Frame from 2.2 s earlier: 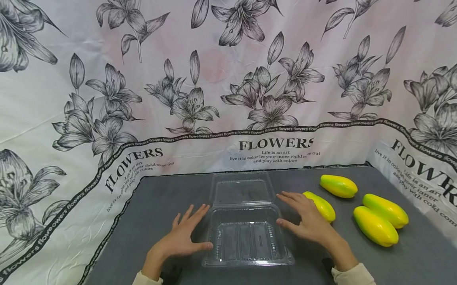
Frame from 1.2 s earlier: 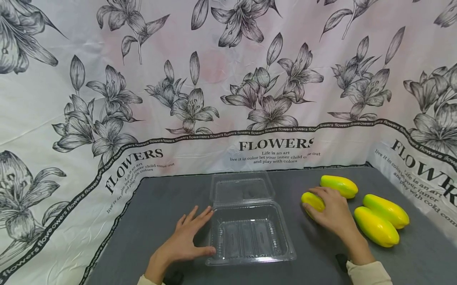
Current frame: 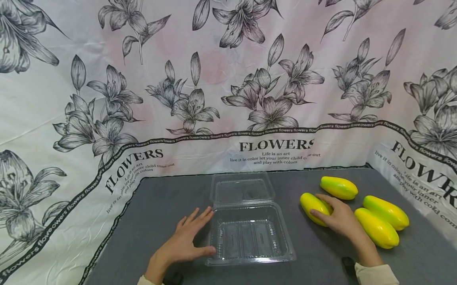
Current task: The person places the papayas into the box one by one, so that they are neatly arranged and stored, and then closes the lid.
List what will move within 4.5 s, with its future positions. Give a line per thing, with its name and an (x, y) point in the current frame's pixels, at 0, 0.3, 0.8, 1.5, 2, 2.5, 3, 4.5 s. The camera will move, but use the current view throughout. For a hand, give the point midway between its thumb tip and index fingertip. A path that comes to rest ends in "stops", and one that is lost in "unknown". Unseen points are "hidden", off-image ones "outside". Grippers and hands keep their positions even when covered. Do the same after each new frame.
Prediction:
yellow-green papaya: (316, 208) (313, 205) (308, 201) (294, 195) (275, 195) (257, 199) (246, 203) (225, 214)
right hand: (315, 202) (313, 199) (308, 195) (295, 191) (276, 192) (259, 196) (250, 200) (228, 212)

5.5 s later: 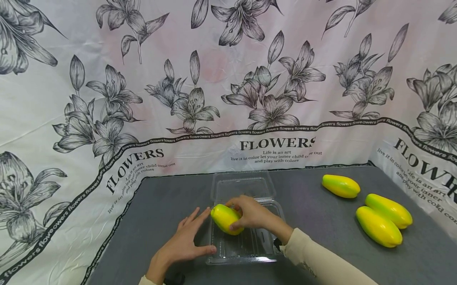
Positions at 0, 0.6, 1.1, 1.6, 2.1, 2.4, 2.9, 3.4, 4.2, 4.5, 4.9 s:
right hand: (231, 217) (233, 215) (244, 207) (270, 199) (306, 196) (327, 199) (355, 204) (373, 211) (383, 218) stops

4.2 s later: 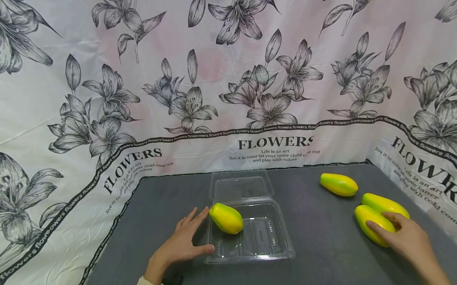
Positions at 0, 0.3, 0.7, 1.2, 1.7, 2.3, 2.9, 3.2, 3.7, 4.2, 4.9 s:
yellow-green papaya: (376, 225) (374, 226) (372, 226) (360, 218) (337, 210) (303, 201) (270, 208) (254, 213) (233, 223) (227, 237) (228, 241)
right hand: (380, 216) (379, 217) (378, 218) (363, 209) (338, 203) (304, 195) (270, 204) (254, 209) (235, 220) (231, 234) (232, 238)

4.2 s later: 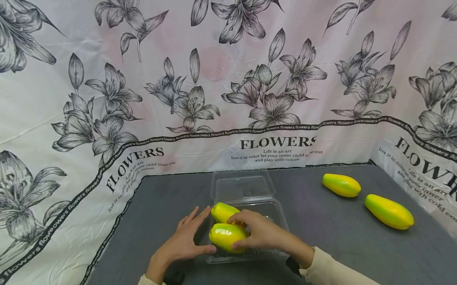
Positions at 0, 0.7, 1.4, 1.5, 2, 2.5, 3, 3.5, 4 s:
right hand: (233, 234) (234, 238) (242, 233) (245, 231) (263, 218) (280, 209) (302, 203) (326, 202) (346, 199)

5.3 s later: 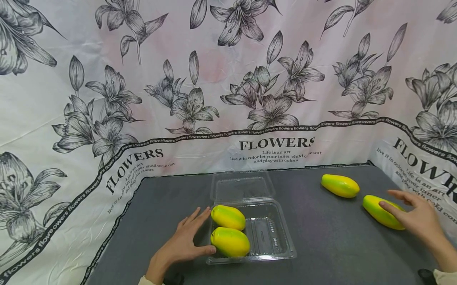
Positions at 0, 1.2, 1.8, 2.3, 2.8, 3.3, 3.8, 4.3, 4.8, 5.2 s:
yellow-green papaya: (386, 212) (385, 213) (379, 213) (365, 211) (343, 208) (320, 205) (295, 203) (271, 205) (259, 216) (260, 218)
right hand: (386, 194) (387, 202) (381, 203) (365, 201) (344, 200) (321, 199) (297, 198) (273, 201) (262, 213) (263, 216)

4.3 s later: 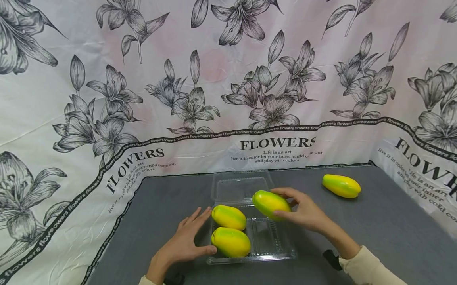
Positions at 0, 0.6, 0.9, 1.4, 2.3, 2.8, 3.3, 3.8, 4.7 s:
yellow-green papaya: (272, 205) (260, 216) stops
right hand: (275, 201) (263, 213) (264, 216) (265, 215) (313, 197) (343, 185) (351, 182) (350, 178) (346, 178)

